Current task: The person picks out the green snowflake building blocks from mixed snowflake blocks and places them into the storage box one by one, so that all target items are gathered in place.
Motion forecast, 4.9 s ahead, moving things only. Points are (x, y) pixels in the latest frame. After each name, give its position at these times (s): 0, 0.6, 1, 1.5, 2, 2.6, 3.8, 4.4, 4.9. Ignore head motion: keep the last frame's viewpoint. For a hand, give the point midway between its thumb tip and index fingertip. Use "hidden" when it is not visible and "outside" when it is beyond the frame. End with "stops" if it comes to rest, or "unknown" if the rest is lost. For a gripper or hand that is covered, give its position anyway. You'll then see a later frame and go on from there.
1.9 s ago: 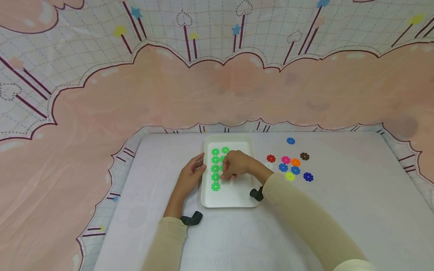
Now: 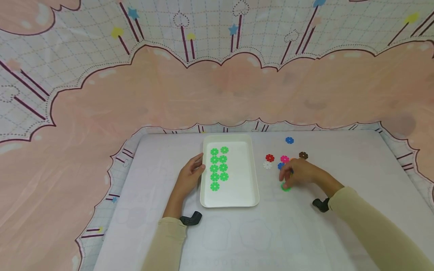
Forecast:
green snowflake block: (286, 187) (285, 186) (286, 186) (280, 186) (272, 183) (255, 176) (227, 177) (224, 183) (225, 186)
right hand: (277, 183) (278, 185) (278, 184) (275, 184) (268, 182) (250, 175) (222, 174) (221, 180) (221, 183)

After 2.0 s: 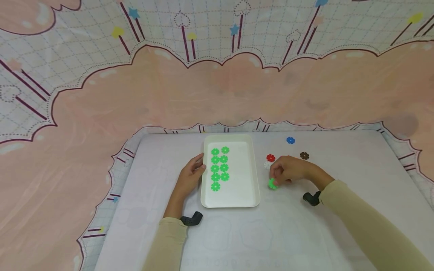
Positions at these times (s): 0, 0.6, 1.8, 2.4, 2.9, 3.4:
green snowflake block: (273, 184) (256, 177) (228, 177) (224, 183) (225, 186) (225, 187)
right hand: (268, 183) (251, 176) (223, 174) (221, 180) stops

